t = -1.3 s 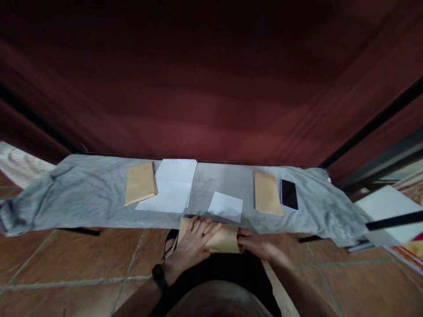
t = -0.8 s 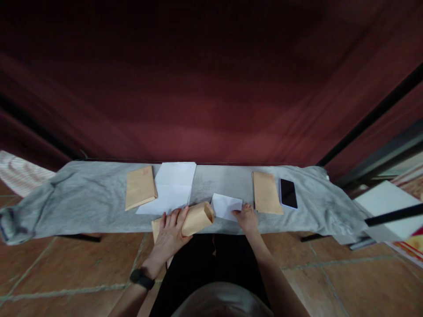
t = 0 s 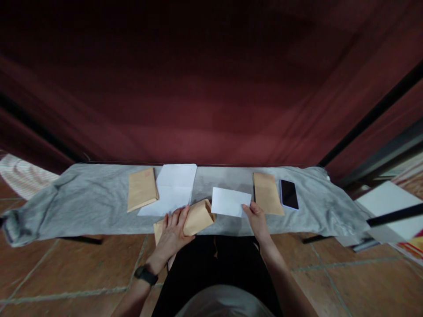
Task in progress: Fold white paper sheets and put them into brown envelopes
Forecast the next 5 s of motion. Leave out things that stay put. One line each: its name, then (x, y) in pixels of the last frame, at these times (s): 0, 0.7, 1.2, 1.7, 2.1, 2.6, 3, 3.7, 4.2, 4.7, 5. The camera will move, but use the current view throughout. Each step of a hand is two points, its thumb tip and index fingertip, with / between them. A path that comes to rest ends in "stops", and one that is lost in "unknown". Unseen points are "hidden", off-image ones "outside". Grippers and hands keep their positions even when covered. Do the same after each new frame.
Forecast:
folded white paper: (231, 203) (224, 212) hidden hidden hidden hidden hidden hidden hidden hidden hidden
brown envelope: (186, 222) (190, 222) (202, 221) (204, 219) (206, 218) (216, 199) stops
left hand: (189, 233)/(188, 207) (193, 233)/(192, 206) (204, 234)/(206, 206) (205, 231)/(209, 205) (206, 229)/(212, 204) (208, 215)/(198, 203) (223, 215)/(220, 208) (220, 200)/(220, 190) (229, 193)/(229, 184) (230, 206)/(231, 196) (231, 220)/(233, 207)
right hand: (243, 206)/(242, 208) (235, 212)/(236, 218) (223, 219)/(220, 223) (227, 216)/(227, 210) (229, 217)/(228, 219) (234, 212)/(231, 210) (235, 213)/(234, 212) (234, 217)/(227, 213) (233, 218)/(227, 213) (234, 218)/(228, 213) (236, 216)/(232, 212)

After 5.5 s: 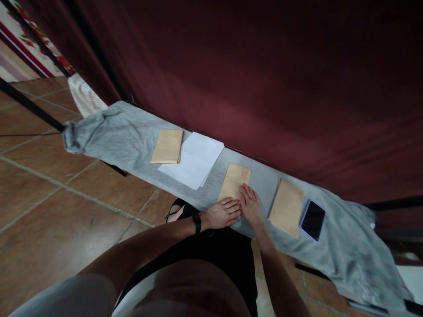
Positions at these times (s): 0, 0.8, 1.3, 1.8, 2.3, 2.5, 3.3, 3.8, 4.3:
left hand: (237, 222)/(243, 213) (237, 219)/(244, 213) (236, 218)/(241, 212) (233, 217)/(240, 212) (224, 205)/(233, 205) (222, 202)/(229, 201) stops
right hand: (242, 196)/(240, 187) (240, 190)/(241, 180) (240, 200)/(239, 189) (239, 213)/(237, 200) (244, 206)/(240, 196) (243, 197)/(241, 187) (239, 184)/(241, 173) (233, 192)/(233, 180) (226, 205)/(225, 191)

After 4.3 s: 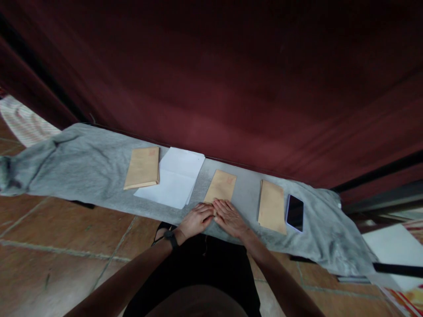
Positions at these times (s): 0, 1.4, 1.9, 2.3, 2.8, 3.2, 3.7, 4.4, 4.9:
left hand: (212, 218)/(216, 217) (222, 200)/(228, 193) (217, 215)/(222, 208) (214, 213)/(221, 208) (213, 226)/(220, 214) (208, 228)/(212, 214) (222, 235)/(224, 219) (213, 234)/(215, 217) (210, 233)/(210, 215)
right hand: (215, 219)/(212, 204) (217, 220)/(212, 216) (223, 215)/(217, 217) (225, 214)/(220, 215) (217, 232)/(218, 217) (227, 230)/(227, 218) (229, 231)/(227, 218) (220, 232)/(220, 218) (227, 232)/(227, 218)

